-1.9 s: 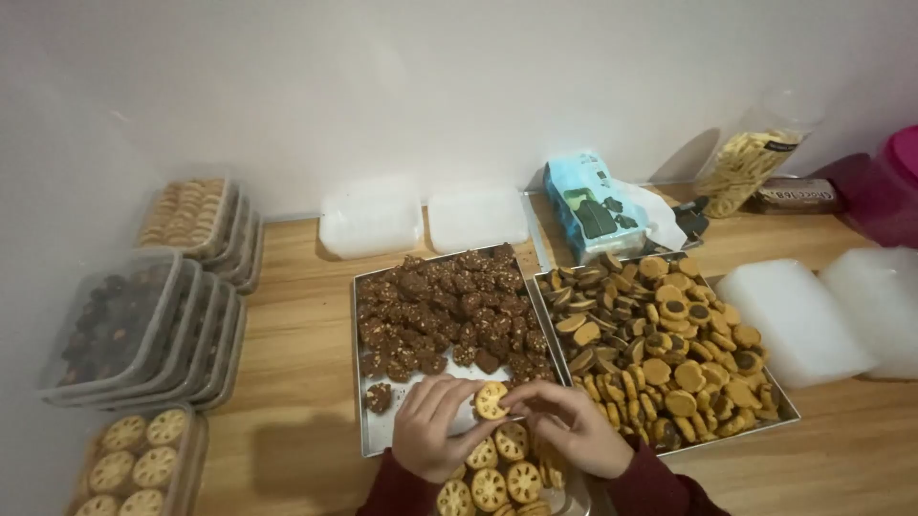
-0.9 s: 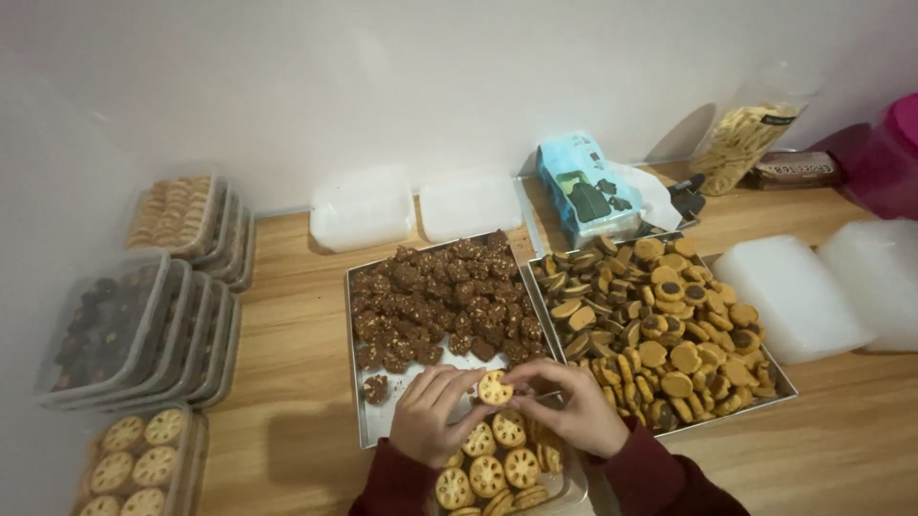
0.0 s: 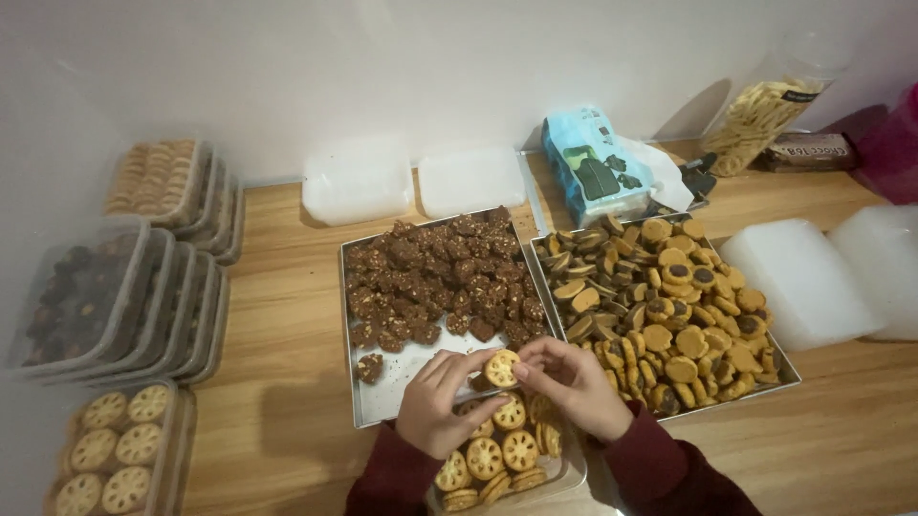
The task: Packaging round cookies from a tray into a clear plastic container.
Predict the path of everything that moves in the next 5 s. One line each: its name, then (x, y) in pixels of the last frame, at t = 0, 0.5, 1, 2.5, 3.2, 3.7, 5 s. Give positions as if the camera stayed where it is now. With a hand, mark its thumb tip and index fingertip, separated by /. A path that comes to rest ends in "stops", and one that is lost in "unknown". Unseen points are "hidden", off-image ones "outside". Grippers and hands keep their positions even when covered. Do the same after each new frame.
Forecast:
round jam sandwich cookie: (502, 368) (503, 379) (530, 400) hidden hidden hidden hidden
left hand: (506, 400)/(490, 353) (506, 398)/(492, 368) (452, 365)/(465, 339) (439, 346)/(465, 348) (439, 350)/(464, 350) (428, 346)/(428, 327) (404, 336)/(391, 317)
right hand: (519, 373)/(514, 368) (518, 384)/(509, 373) (545, 403)/(532, 392) (549, 460)/(564, 457) (543, 443)/(552, 437) (569, 366)/(548, 346) (796, 329)/(798, 330)

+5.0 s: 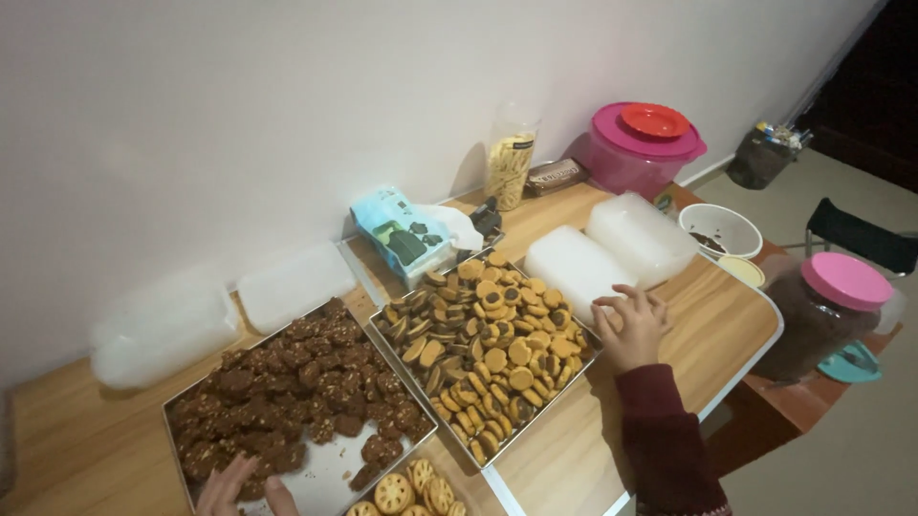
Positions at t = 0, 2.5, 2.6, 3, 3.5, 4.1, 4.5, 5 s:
clear plastic lid: (579, 268) (526, 281) (487, 301) (387, 420) (390, 437) (416, 435) (426, 487) (418, 448)
right hand: (595, 309)/(597, 309) (566, 344)/(569, 339) (532, 376)/(537, 366) (469, 464)/(471, 465) (482, 460)/(472, 459) (480, 435)/(495, 393) (482, 434)/(482, 426) (489, 439)/(485, 425)

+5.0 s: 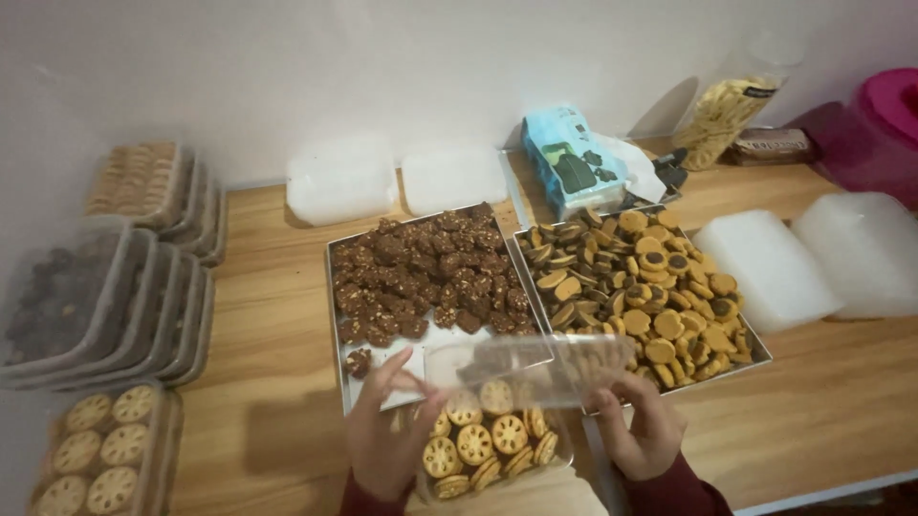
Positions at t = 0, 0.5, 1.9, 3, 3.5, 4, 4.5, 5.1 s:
clear plastic lid: (526, 373) (482, 414) (474, 450) (479, 457) (481, 458) (483, 459) (492, 450) (488, 451)
clear plastic container of round cookies: (489, 439) (489, 439) (466, 451) (467, 458) (470, 458) (471, 460) (480, 453) (478, 454)
left hand: (441, 391)/(409, 355) (414, 449)/(407, 428) (395, 444)/(382, 417) (397, 438)/(397, 419) (399, 442)/(410, 415) (400, 448)/(416, 416) (403, 437)/(412, 416) (399, 451)/(403, 414)
right hand: (599, 395)/(599, 382) (564, 416)/(571, 366) (550, 446)/(531, 438) outside/(537, 478) outside/(538, 479) outside/(537, 473) (560, 490)/(556, 456) (529, 503)/(536, 466)

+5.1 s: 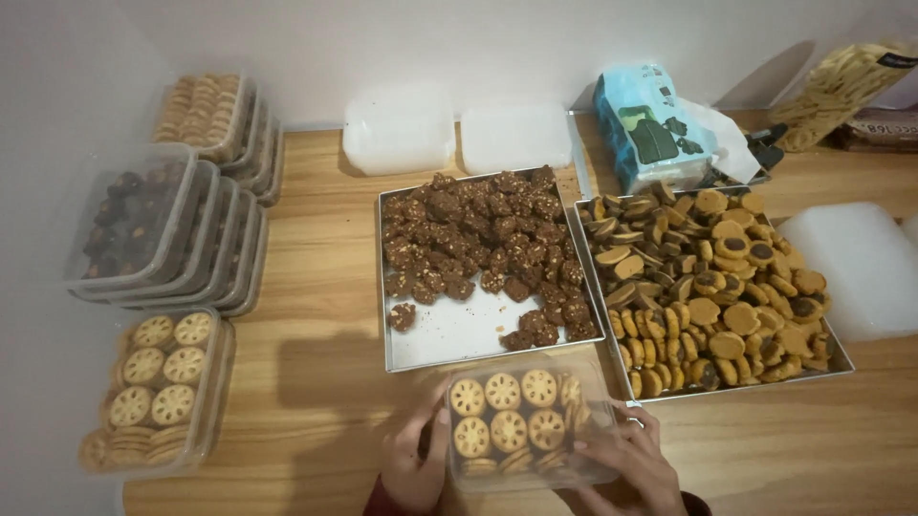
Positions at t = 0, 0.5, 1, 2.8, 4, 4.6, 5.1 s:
left hand: (441, 411)/(447, 376) (441, 420)/(445, 377) (441, 424)/(444, 376) (452, 475)/(429, 427) (461, 460)/(437, 408) (447, 419)/(458, 380) (450, 432)/(466, 379)
right hand: (566, 481)/(579, 447) (598, 455)/(593, 422) (608, 448)/(599, 424) (597, 445)/(584, 429) (608, 438)/(601, 416) (604, 439)/(602, 410) (608, 443)/(601, 409)

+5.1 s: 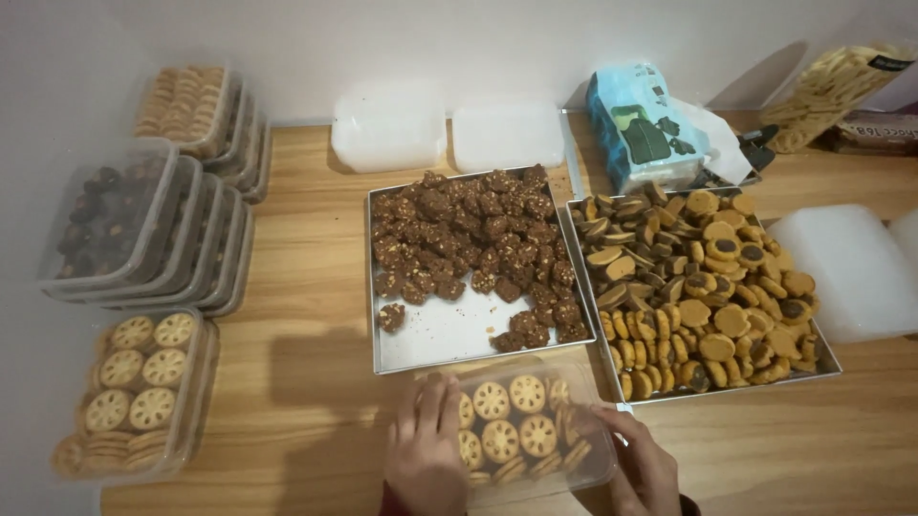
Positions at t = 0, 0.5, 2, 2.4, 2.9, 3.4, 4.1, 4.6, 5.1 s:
clear plastic lid: (524, 429) (528, 428) (524, 442) (531, 448) (539, 460) (537, 462) (539, 466) (536, 467) (533, 452)
clear plastic container of round cookies: (521, 433) (526, 432) (522, 445) (530, 452) (537, 462) (536, 464) (536, 469) (533, 470) (530, 455)
left hand: (438, 434)/(455, 381) (469, 396)/(474, 381) (448, 449)/(452, 444) (466, 451)/(475, 413) (484, 473)/(485, 464) (489, 463)/(481, 385) (491, 428)/(501, 385) (487, 398)/(503, 394) (472, 401)/(484, 385)
right hand: (596, 446)/(590, 411) (597, 444)/(589, 413) (587, 434)/(609, 395) (596, 430)/(612, 395) (597, 434)/(605, 395) (592, 438)/(605, 393) (596, 437)/(608, 394) (596, 434)/(586, 430) (594, 451)/(588, 415)

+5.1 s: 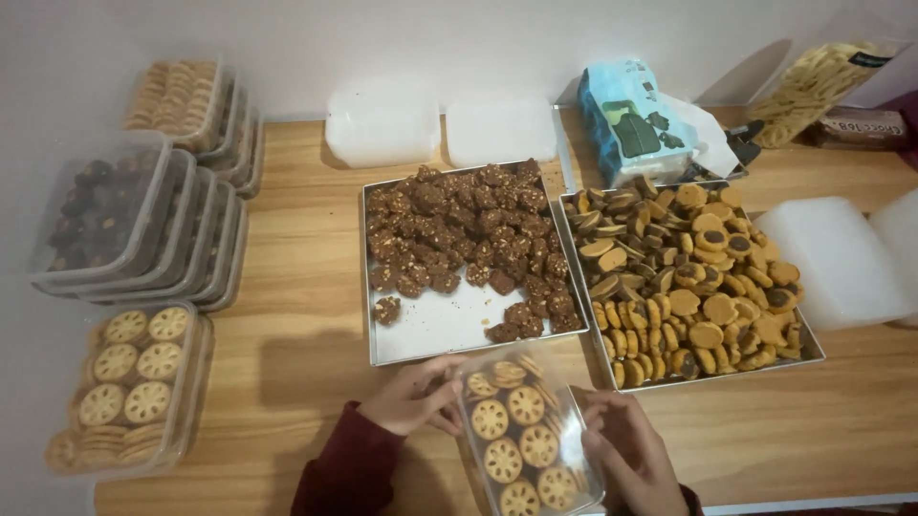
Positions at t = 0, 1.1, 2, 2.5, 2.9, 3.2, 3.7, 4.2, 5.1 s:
left hand: (468, 388)/(480, 373) (473, 397)/(486, 368) (472, 394)/(486, 366) (473, 395)/(485, 360) (474, 391)/(482, 377) (475, 390)/(485, 372) (475, 397)/(489, 367) (477, 413)/(478, 413) (481, 457)/(489, 377)
right hand: (588, 436)/(582, 401) (582, 439)/(577, 405) (573, 419)/(569, 373) (561, 395)/(559, 341) (574, 408)/(566, 371) (564, 416)/(563, 378) (555, 399)/(556, 360) (526, 400)/(527, 349) (516, 510)/(525, 378)

